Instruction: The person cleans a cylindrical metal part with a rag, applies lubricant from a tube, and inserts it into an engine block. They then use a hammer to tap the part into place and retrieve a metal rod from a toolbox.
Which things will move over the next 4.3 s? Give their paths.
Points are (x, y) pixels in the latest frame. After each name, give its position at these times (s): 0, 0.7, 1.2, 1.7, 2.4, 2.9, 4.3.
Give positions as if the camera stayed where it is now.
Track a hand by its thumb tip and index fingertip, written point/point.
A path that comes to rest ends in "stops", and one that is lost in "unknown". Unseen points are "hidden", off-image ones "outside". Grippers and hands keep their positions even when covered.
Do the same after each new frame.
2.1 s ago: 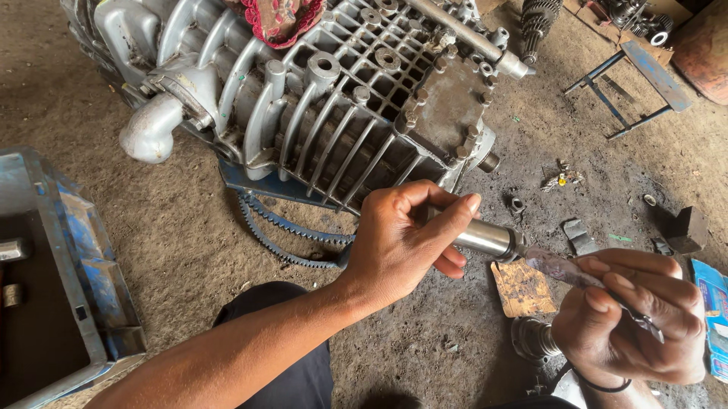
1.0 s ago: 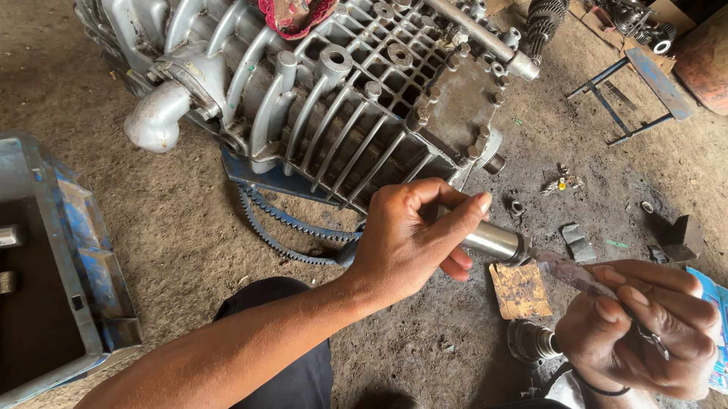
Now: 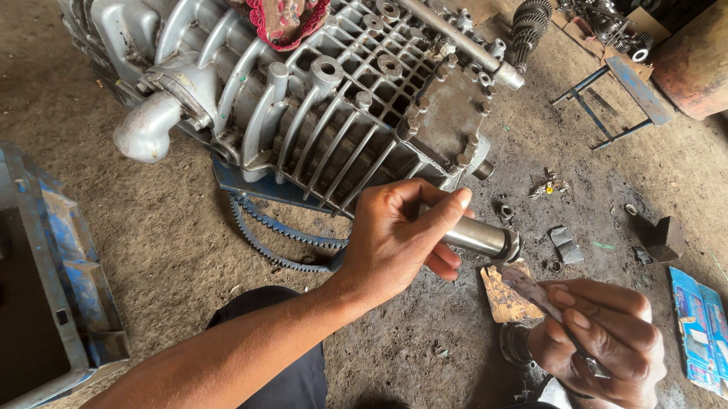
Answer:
cylindrical steel pin: (472, 234) (468, 237) (462, 229) (453, 235) (432, 246) (422, 230) (439, 221)
crumpled white tube: (539, 298) (552, 294) (526, 304) (647, 220) (391, 50) (405, 43) (405, 43)
left hand: (459, 200)/(462, 221) (459, 203)/(462, 220) (446, 191)/(449, 210) (434, 196)/(440, 216) (420, 197)/(423, 221) (401, 184)/(415, 212) (413, 227)/(454, 245)
right hand: (557, 304)/(582, 312) (569, 305)/(585, 303) (528, 335)/(558, 333) (670, 216)/(657, 227) (395, 21)/(408, 16) (533, 221)/(525, 214) (459, 246)/(491, 192)

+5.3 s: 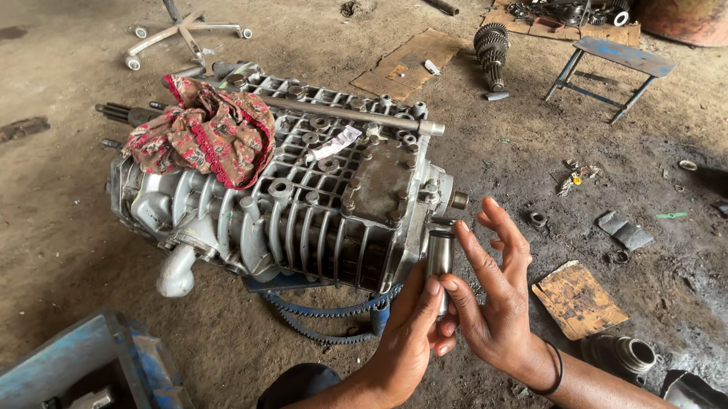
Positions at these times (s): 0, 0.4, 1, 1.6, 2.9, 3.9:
left hand: (430, 282)/(451, 279) (434, 284)/(449, 257) (426, 287)/(430, 242) (423, 281)/(435, 244) (428, 282)/(439, 247) (423, 284)/(437, 251)
right hand: (444, 278)/(458, 229) (443, 279)/(455, 230) (430, 293)/(445, 236) (445, 290)/(453, 231) (514, 275)/(463, 231) (502, 290)/(462, 226)

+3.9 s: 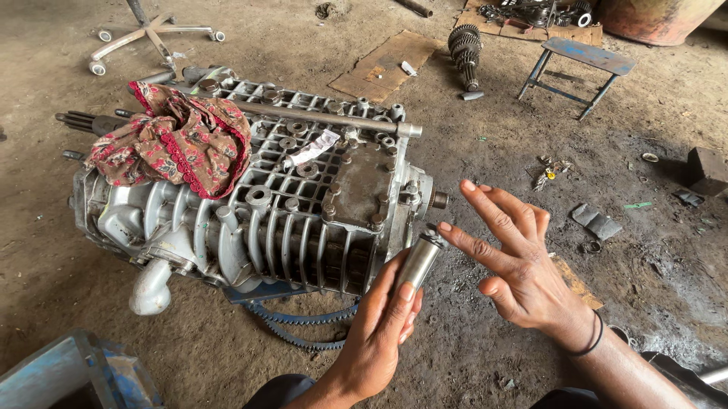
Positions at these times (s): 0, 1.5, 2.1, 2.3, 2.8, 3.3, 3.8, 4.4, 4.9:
cylindrical steel pin: (416, 266) (268, 273) (295, 276) (354, 273) (475, 268) (431, 219) (429, 220) (426, 219) (434, 216)
left hand: (407, 286)/(419, 252) (299, 295)/(331, 233) (304, 285)/(338, 249) (332, 282)/(362, 259) (394, 290)/(378, 239) (296, 313)/(259, 260) (277, 336)/(232, 281) (286, 340)/(242, 279) (308, 329)/(266, 271)
right hand: (483, 289)/(443, 226) (238, 161)/(238, 160) (370, 148)/(344, 148) (412, 242)/(392, 232) (442, 279)/(424, 255) (392, 227)/(398, 220) (387, 231)/(399, 218) (381, 232)/(399, 212) (381, 231)/(384, 225)

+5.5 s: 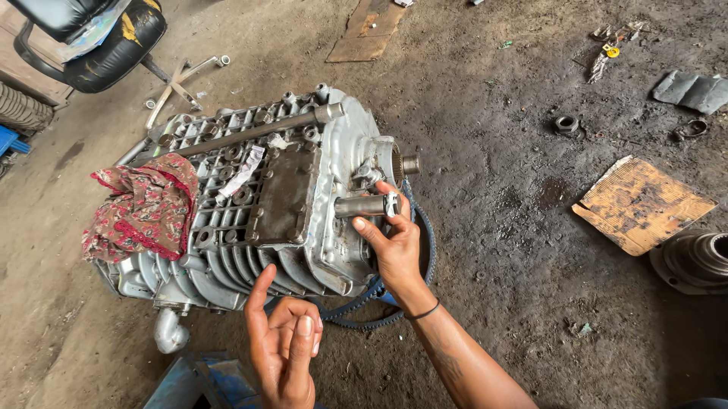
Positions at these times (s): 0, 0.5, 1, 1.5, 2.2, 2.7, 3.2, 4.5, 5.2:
red floral rag: (143, 209) (143, 209) (143, 209) (143, 209) (143, 209) (143, 209) (143, 209) (167, 268) (142, 277)
left hand: (306, 318)/(270, 272) (300, 319)/(264, 274) (293, 327)/(256, 283) (300, 324)/(263, 279) (285, 339)/(243, 290) (285, 333)/(241, 284) outside outside outside
right hand: (355, 226)/(362, 204) (492, 167)/(449, 147) (439, 147)/(431, 75) (449, 130)/(448, 64) (464, 121)/(460, 66) (435, 127)/(427, 75) (220, 262)/(247, 198) (179, 256)/(174, 243) outside

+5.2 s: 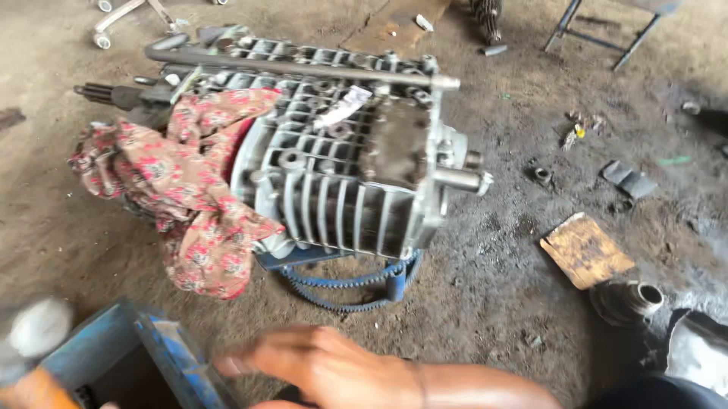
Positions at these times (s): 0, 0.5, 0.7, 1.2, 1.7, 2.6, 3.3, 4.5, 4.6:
wooden-handled hammer: (32, 350) (594, 243) (526, 239) (496, 212) (512, 218) (496, 212) (497, 214) (544, 225) (508, 210)
left hand: (71, 360)/(82, 345) (431, 297)/(425, 254) (392, 235)/(364, 181) (363, 222)/(334, 179) (372, 225)/(345, 181) (359, 213)/(331, 181) (346, 219)/(322, 181) (337, 214)/(310, 180) (337, 214)/(312, 179)
right hand: outside/(234, 356) (549, 239)/(546, 248) (484, 247)/(489, 255) (454, 226)/(460, 235) (469, 228)/(473, 234) (459, 228)/(469, 230) (468, 226)/(471, 226) (499, 222)/(494, 234) (482, 218)/(481, 226)

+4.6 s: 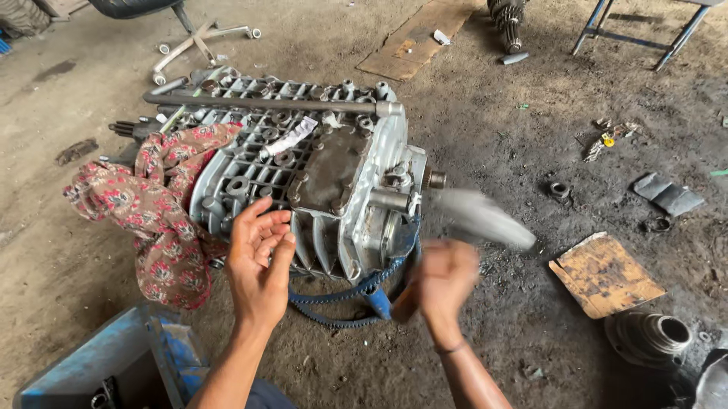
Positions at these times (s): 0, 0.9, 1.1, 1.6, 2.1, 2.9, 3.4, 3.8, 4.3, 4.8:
wooden-handled hammer: (466, 233) (460, 232) (447, 233) (475, 243) (443, 229) (487, 237) (495, 240) (491, 239) (433, 226) (429, 221)
right hand: (448, 239)/(448, 248) (425, 246)/(432, 254) (423, 247)/(432, 249) (438, 247)/(446, 255) (418, 241)/(428, 238) (454, 241)/(450, 257) (462, 248)/(458, 261) (455, 236)/(457, 246) (409, 240)/(416, 251) (399, 244)/(408, 245)

